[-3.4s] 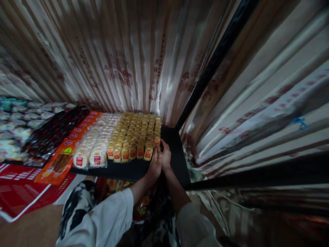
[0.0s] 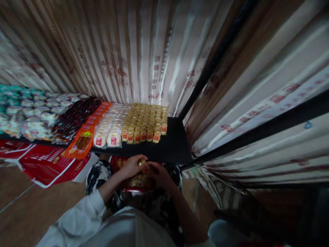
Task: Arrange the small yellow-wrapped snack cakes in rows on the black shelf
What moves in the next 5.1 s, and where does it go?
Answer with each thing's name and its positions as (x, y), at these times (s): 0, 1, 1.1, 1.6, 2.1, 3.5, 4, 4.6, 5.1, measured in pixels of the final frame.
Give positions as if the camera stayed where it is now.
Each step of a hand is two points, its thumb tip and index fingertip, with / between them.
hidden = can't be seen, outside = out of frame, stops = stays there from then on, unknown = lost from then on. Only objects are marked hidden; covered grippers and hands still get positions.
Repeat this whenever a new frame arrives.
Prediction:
small yellow-wrapped snack cake: (142, 164) (166, 133) stops
left hand: (146, 164)/(148, 160) (169, 144)/(166, 137) (169, 144)/(166, 137) (169, 142)/(167, 135) (169, 142)/(166, 136) (133, 177)/(135, 177) (131, 180)/(136, 181) (131, 172)/(135, 172) (140, 158)/(139, 158)
right hand: (147, 170)/(145, 164) (166, 135)/(167, 132) (166, 134)/(167, 132) (166, 135)/(167, 132) (166, 136)/(166, 132) (136, 177)/(132, 176) unknown

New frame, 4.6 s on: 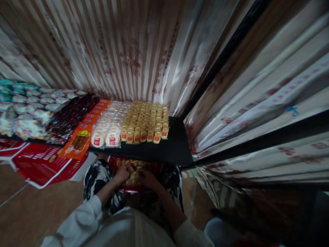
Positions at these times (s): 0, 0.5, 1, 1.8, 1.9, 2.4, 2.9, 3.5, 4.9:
small yellow-wrapped snack cake: hidden (144, 168) (154, 161) (165, 156) (166, 156) (170, 140) (166, 137) stops
left hand: (130, 173)/(134, 173) (140, 159)/(139, 160) (146, 155)/(148, 155) (161, 161)/(158, 157) (164, 160)/(160, 157) (164, 153)/(165, 149) (163, 150)/(163, 143) (163, 150)/(164, 142) unknown
right hand: (138, 177)/(135, 173) (146, 174)/(146, 161) (157, 167)/(156, 159) (168, 160)/(168, 154) (168, 158)/(169, 153) (170, 144)/(171, 139) (167, 139)/(168, 134) (167, 139)/(167, 134) (144, 178)/(142, 178)

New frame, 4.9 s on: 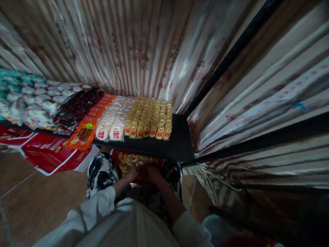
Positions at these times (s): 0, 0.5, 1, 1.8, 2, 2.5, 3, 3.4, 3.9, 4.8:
small yellow-wrapped snack cake: hidden hidden hidden (155, 162) (159, 155) (181, 135) (185, 114) (181, 111) (178, 108) (177, 108)

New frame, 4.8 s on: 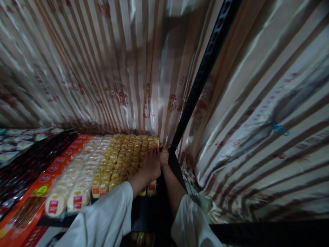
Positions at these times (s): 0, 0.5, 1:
left hand: (159, 165)/(159, 149) (161, 168)/(161, 153) (168, 204)/(169, 179)
right hand: (158, 146)/(158, 149) (161, 151)/(161, 148) (166, 174)/(164, 167)

